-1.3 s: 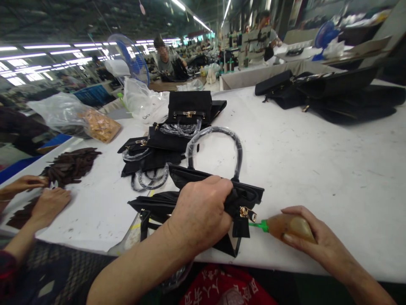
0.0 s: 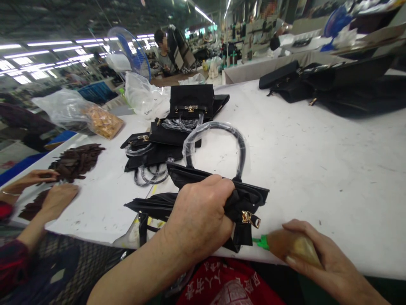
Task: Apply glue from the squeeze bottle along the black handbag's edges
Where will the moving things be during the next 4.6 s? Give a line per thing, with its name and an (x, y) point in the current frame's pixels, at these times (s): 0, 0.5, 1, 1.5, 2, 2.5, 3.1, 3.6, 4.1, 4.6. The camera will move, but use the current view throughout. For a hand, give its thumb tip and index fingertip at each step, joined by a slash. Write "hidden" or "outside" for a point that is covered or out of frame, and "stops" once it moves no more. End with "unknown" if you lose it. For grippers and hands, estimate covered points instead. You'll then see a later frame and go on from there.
black handbag with wrapped handles: (204, 210) (204, 215) (203, 232) (201, 165) (214, 200) (214, 201) (216, 201) stops
glue squeeze bottle with green nozzle: (291, 248) (290, 249) (296, 267) (292, 215) (296, 223) (288, 228) (294, 232) (292, 229) (292, 230) (295, 238)
left hand: (220, 207)/(232, 201) (219, 216)/(231, 216) (218, 233)/(230, 236) (203, 162)/(207, 156) (219, 210)/(231, 197) (216, 215)/(226, 201) (216, 219)/(228, 202) (217, 223)/(227, 206) (219, 223)/(228, 208) (221, 223)/(230, 208)
right hand: (286, 251)/(282, 230) (285, 255)/(282, 233) (286, 268)/(284, 241) (286, 218)/(293, 201) (290, 223)/(294, 210) (284, 228)/(288, 214) (287, 230)/(290, 216) (286, 228)/(289, 217) (288, 227)/(289, 217) (291, 232)/(292, 221)

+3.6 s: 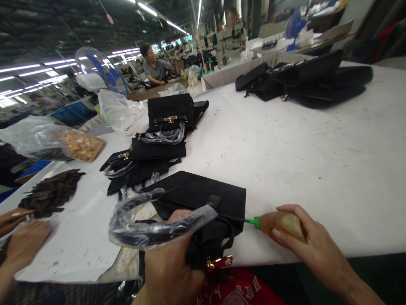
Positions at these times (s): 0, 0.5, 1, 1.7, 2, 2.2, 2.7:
glue squeeze bottle with green nozzle: (280, 226) (280, 228) (282, 235) (285, 236) (284, 238) (280, 236) (288, 246)
left hand: (200, 239)/(207, 219) (201, 239)/(209, 220) (203, 238)/(210, 220) (201, 237)/(207, 215) (202, 238)/(204, 218) (203, 239)/(194, 214) (197, 235)/(192, 213)
right hand: (273, 227)/(276, 215) (275, 226)/(277, 214) (277, 231)/(278, 219) (278, 234)/(279, 218) (275, 237)/(275, 219) (275, 237)/(275, 219) (277, 252)/(277, 221)

